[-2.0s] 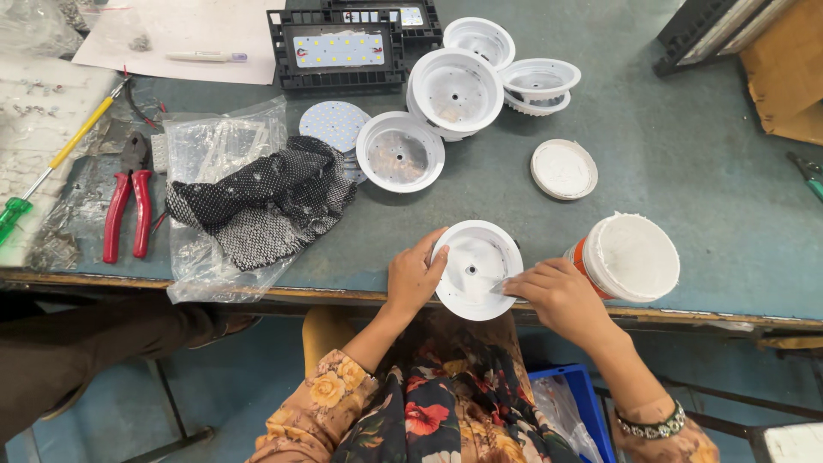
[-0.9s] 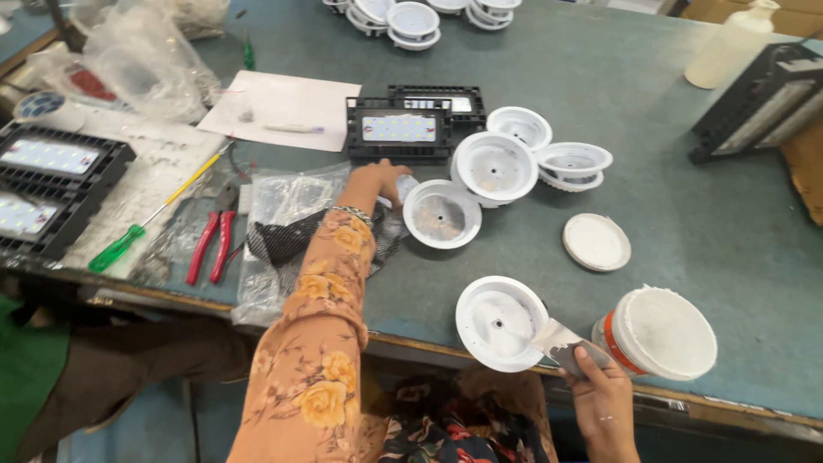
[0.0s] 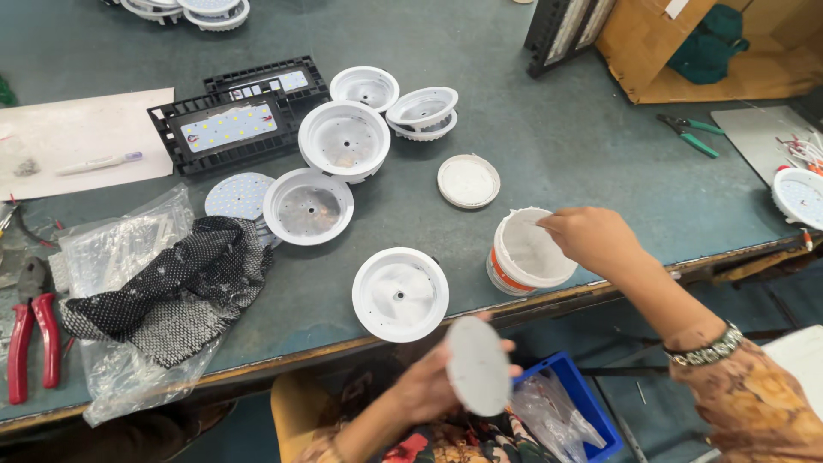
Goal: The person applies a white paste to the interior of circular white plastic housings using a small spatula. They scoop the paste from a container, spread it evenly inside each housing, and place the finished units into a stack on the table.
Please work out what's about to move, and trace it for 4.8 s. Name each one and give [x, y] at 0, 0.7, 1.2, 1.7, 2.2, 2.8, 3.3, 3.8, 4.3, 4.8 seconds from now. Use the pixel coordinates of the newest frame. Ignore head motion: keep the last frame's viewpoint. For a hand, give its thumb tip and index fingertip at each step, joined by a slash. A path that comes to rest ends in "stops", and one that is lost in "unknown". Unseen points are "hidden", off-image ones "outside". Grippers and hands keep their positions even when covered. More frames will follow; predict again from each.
small metal spatula: [543, 224] [570, 222] [570, 242] [511, 242] [558, 227] [514, 239] [547, 231] [575, 222] [554, 233] [522, 278]
round LED board disc: [478, 365] [503, 311] [486, 294] [493, 313] [507, 300] [513, 304] [509, 291] [477, 292] [491, 257] [487, 273]
left hand: [443, 346]/[490, 315] [463, 296]/[501, 266] [453, 279]/[480, 249] [459, 297]/[489, 270] [476, 281]/[511, 267] [480, 282]/[524, 279] [475, 274]/[502, 251] [443, 279]/[469, 249] [447, 245]/[480, 217] [465, 298]/[465, 211]
right hand: [557, 232]/[540, 222] [568, 228]/[562, 216] [577, 247]/[568, 236] [521, 251]/[510, 246] [559, 225]/[547, 222] [523, 243]/[515, 238] [542, 234]/[532, 230] [584, 224]/[573, 213] [585, 244]/[575, 226] [560, 283]/[541, 269]

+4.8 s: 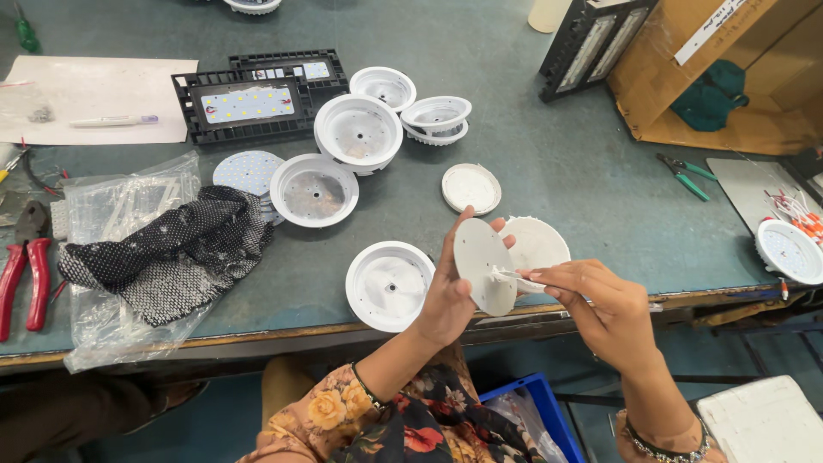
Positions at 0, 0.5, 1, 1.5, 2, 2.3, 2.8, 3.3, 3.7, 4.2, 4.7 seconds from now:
small metal spatula: [517, 277] [506, 276] [511, 284] [508, 245] [495, 251] [492, 266] [505, 257] [476, 276] [479, 293] [475, 268] [445, 277]
round LED board disc: [485, 266] [482, 262] [475, 249] [488, 279] [487, 276] [483, 271] [473, 270] [455, 269] [435, 259] [434, 264] [421, 265]
left hand: [463, 284]/[471, 207] [476, 290]/[463, 208] [466, 264]/[445, 202] [478, 310]/[482, 223] [478, 302]/[479, 219] [478, 295]/[474, 218] [448, 280]/[468, 215] [412, 231]/[480, 234] [387, 225]/[454, 226] [432, 299]/[419, 212] [458, 320]/[395, 247]
right hand: [553, 286]/[537, 270] [543, 286]/[524, 274] [552, 293]/[539, 282] [531, 255]/[523, 239] [525, 268]/[509, 255] [518, 285]/[506, 272] [536, 268]/[529, 256] [514, 290]/[493, 287] [511, 306]/[497, 305] [501, 281]/[495, 268] [469, 292]/[459, 275]

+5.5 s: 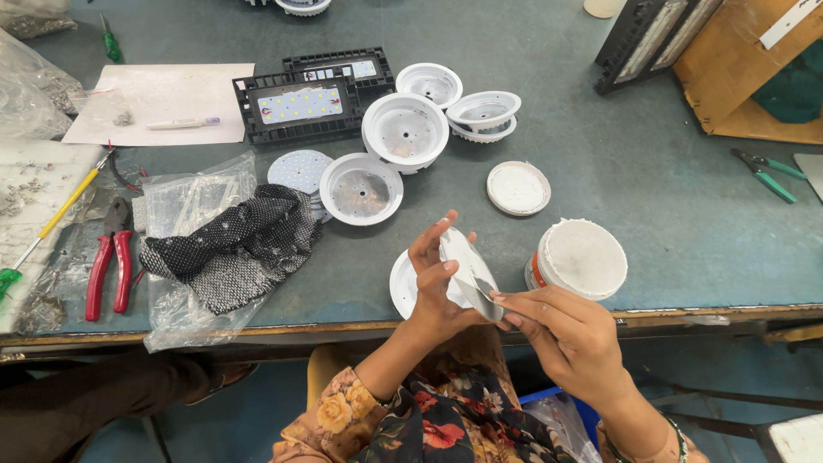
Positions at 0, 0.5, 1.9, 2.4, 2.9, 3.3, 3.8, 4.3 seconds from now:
small metal spatula: [487, 291] [494, 302] [484, 291] [491, 333] [491, 308] [515, 299] [572, 302] [590, 313]
round LED board disc: [471, 274] [463, 264] [476, 280] [460, 262] [462, 267] [473, 284] [438, 283] [435, 286]
left hand: [512, 322]/[456, 262] [505, 292]/[455, 260] [471, 338]/[463, 229] [453, 303]/[437, 213] [445, 307]/[443, 214] [468, 339]/[468, 225] [445, 325]/[457, 250] [393, 260]/[377, 261]
right hand: [512, 315]/[500, 291] [521, 329]/[515, 309] [516, 313]/[506, 296] [521, 349]/[514, 337] [521, 330]/[509, 317] [545, 317]/[543, 300] [588, 309]/[593, 295] [611, 320]/[607, 310]

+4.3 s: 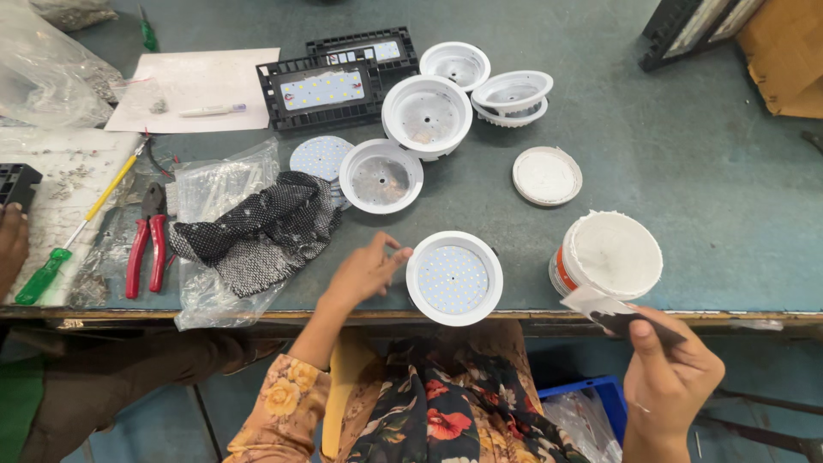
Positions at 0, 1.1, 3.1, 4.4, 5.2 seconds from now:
small metal spatula: [615, 315] [689, 353] [755, 328] [676, 272] [582, 221]
round white plastic housing: [454, 278] [473, 213] [651, 145] stops
round white plastic housing: [381, 176] [381, 176] [381, 176] [436, 221] [466, 235]
round LED board disc: [453, 278] [470, 217] [647, 148] stops
white tub lid: [547, 175] [547, 175] [348, 264] [334, 267] [334, 267]
left hand: [410, 251]/[395, 251] [450, 186]/[423, 167] [368, 308]/[342, 218] [452, 258]/[457, 246] [598, 306]/[553, 225]
right hand: [637, 325]/[634, 313] [722, 362]/[703, 348] [795, 342]/[783, 331] [696, 277]/[694, 265] [608, 236]/[584, 222]

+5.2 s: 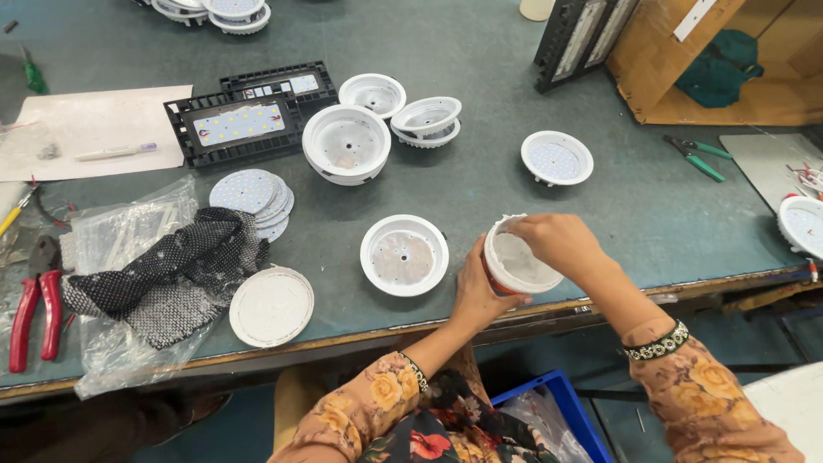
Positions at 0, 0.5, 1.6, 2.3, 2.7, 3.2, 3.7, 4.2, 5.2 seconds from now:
small metal spatula: [507, 228] [529, 238] [408, 254] [406, 255] [387, 243] [415, 264] [405, 250] [376, 255] [394, 252]
left hand: [531, 304]/[482, 234] [527, 308]/[477, 238] [374, 244]/[376, 236] [363, 245]/[369, 238] [363, 244]/[368, 236] [363, 246]/[370, 237] [360, 245]/[368, 239] [354, 241]/[368, 233] [364, 243]/[366, 236]
right hand: [530, 238]/[508, 229] [534, 239]/[526, 233] [428, 265]/[418, 254] [416, 271]/[405, 264] [412, 246]/[392, 239] [431, 272]/[417, 267] [411, 256]/[410, 249] [381, 254]/[381, 248] [420, 255]/[403, 249]

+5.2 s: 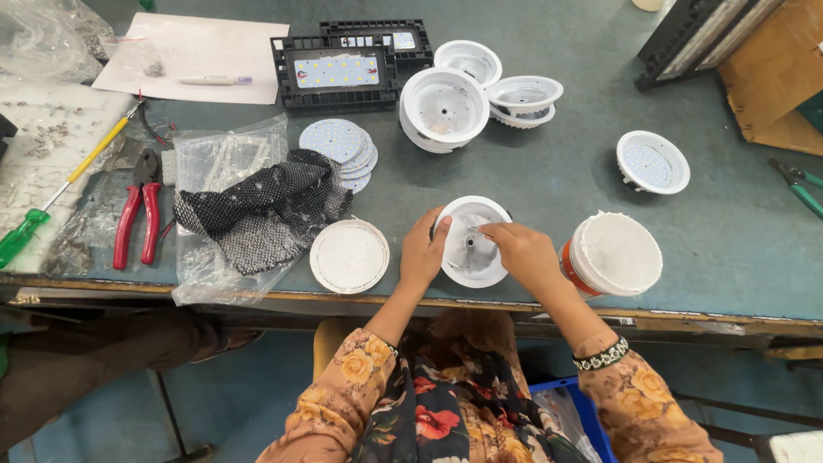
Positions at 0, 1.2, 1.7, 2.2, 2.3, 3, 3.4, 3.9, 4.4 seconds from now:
small metal spatula: [473, 230] [482, 217] [478, 243] [476, 227] [489, 230] [509, 234] [494, 242] [481, 230] [499, 233]
round white plastic housing: [473, 240] [481, 243] [484, 244] stops
left hand: [447, 215]/[446, 208] [452, 234]/[449, 223] [453, 236]/[447, 217] [456, 240]/[450, 219] stops
right hand: [500, 238]/[484, 229] [488, 219]/[484, 213] [497, 258]/[483, 245] [499, 239]/[481, 232] [512, 246]/[492, 237] [519, 247]/[516, 234] [499, 265]/[494, 247] [498, 246]/[485, 233] [520, 250]/[503, 238]

